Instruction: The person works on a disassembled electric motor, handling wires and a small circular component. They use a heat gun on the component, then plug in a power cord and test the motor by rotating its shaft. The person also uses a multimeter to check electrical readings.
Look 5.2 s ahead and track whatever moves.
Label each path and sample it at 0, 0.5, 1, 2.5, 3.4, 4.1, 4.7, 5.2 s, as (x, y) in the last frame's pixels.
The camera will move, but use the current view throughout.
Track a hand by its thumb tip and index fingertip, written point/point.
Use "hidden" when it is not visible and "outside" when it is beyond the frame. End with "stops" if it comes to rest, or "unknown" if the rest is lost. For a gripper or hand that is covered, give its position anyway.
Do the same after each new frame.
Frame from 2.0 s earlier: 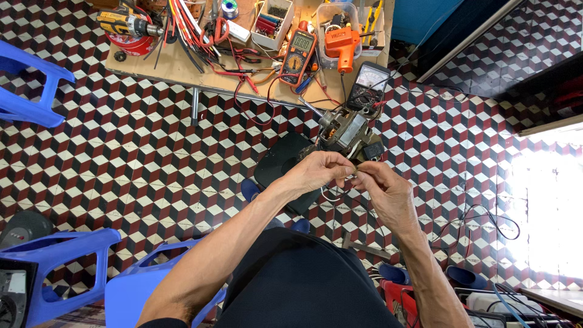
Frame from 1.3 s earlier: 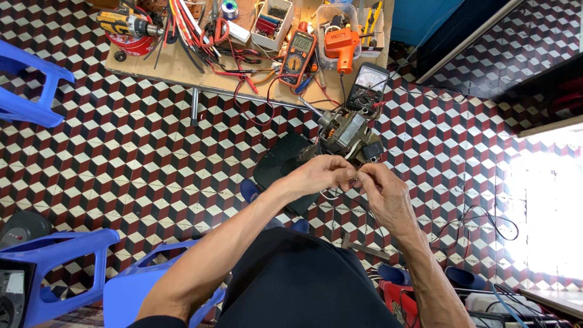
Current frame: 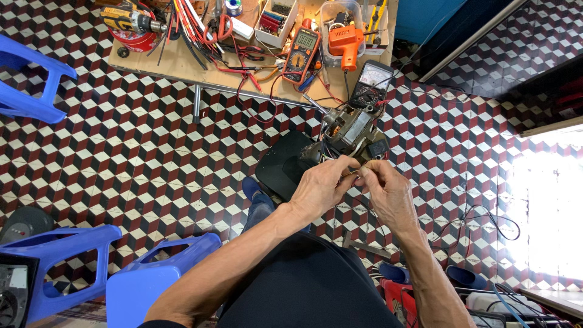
left hand: (353, 178)/(354, 164) (358, 170)/(358, 179) (355, 175)/(350, 168) (355, 171)/(354, 165) (358, 166)/(358, 167) (358, 168)/(357, 172) (356, 178)/(356, 172) (355, 181)/(356, 177)

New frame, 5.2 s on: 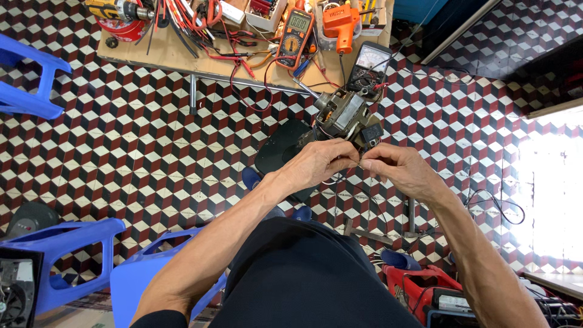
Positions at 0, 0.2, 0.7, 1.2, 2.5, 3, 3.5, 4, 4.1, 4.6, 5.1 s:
thin motor lead wires: (359, 162) (359, 164) (356, 165) (353, 165) (352, 161) (322, 148) stops
left hand: (353, 167)/(355, 162) (353, 168)/(354, 164) (351, 167)/(349, 166) (349, 167)/(347, 167) (344, 178)/(347, 158) (351, 166)/(349, 163) (305, 121)/(313, 108) outside/(225, 4) outside outside outside
right hand: (366, 163)/(362, 168) (365, 165)/(361, 170) (362, 169)/(361, 168) (360, 175)/(356, 168) (388, 177)/(389, 164) (366, 201)/(364, 195) (311, 167)/(305, 162) (251, 78)/(266, 72) (245, 56)/(259, 53) (287, 18)/(297, 16) (340, 32)/(357, 16)

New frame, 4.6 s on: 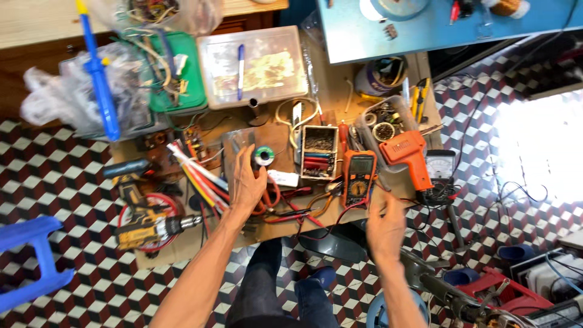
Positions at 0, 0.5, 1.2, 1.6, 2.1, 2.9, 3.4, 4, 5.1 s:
orange soldering gun: (405, 151) (419, 146) (421, 314) outside outside outside outside outside outside
small round tin of dark flux: (383, 132) (383, 132) (383, 132) (405, 129) (357, 171) outside outside outside outside
left hand: (264, 166)/(252, 143) (279, 163)/(268, 135) (408, 145)/(410, 124) (402, 141)/(404, 122) (371, 190)/(362, 160) outside outside outside outside
right hand: (376, 201)/(386, 193) (423, 169)/(440, 149) (418, 287)/(419, 286) (411, 314)/(414, 313) outside/(407, 327) outside outside outside outside

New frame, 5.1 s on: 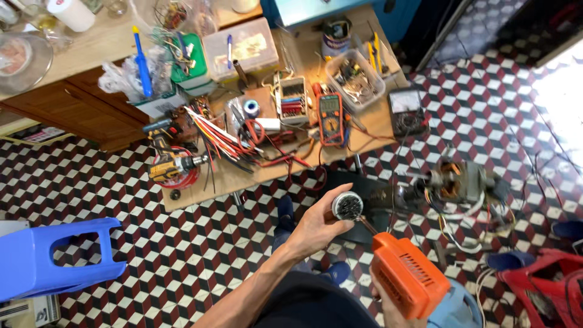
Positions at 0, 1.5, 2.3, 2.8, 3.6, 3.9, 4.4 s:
orange soldering gun: (408, 273) (295, 108) (287, 107) (284, 106) stops
small round tin of dark flux: (347, 206) (250, 82) (244, 83) (244, 83) (244, 83) (244, 83) (246, 88)
solder spool with green label: (251, 108) hidden hidden hidden hidden (244, 97) (244, 94)
left hand: (352, 226)/(351, 185) (255, 85)/(250, 77) (256, 101)/(254, 98) (255, 101)/(253, 99) (255, 101)/(253, 99) (253, 97)/(248, 93) (251, 97)/(242, 79)
right hand: (376, 275)/(393, 253) (275, 114)/(279, 115) (270, 114)/(272, 118) (268, 111)/(271, 117) (269, 113)/(271, 120) (268, 110)/(271, 116) (267, 108)/(270, 114)

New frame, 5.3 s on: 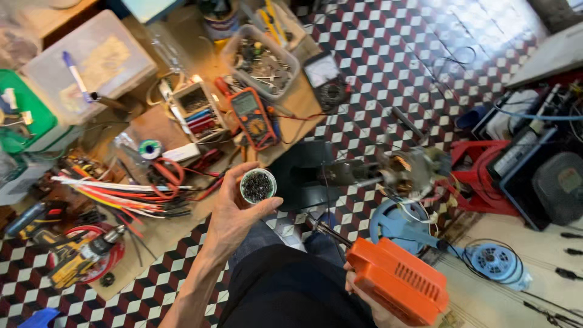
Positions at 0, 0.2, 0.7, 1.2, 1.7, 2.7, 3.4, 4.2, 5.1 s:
orange soldering gun: (396, 278) (498, 318) (559, 279) (579, 272) (576, 230) (522, 217) (536, 219) (535, 218) (516, 212)
small round tin of dark flux: (258, 186) (366, 230) (477, 235) (468, 211) (483, 193) (485, 194) (487, 193) (482, 193) (479, 192)
left hand: (277, 203)/(259, 166) (387, 248)/(363, 208) (486, 240)/(464, 222) (473, 219)/(459, 207) (489, 203)/(467, 190) (481, 199)/(471, 189) (483, 196)/(477, 190) (480, 196)/(474, 189) (478, 197)/(467, 187)
right hand: (377, 255)/(378, 252) (471, 272)/(470, 266) (517, 264)/(514, 251) (533, 262)/(527, 249) (536, 238)/(535, 238) (498, 232)/(491, 226) (500, 234)/(500, 229) (501, 232)/(504, 220) (489, 227)/(488, 218)

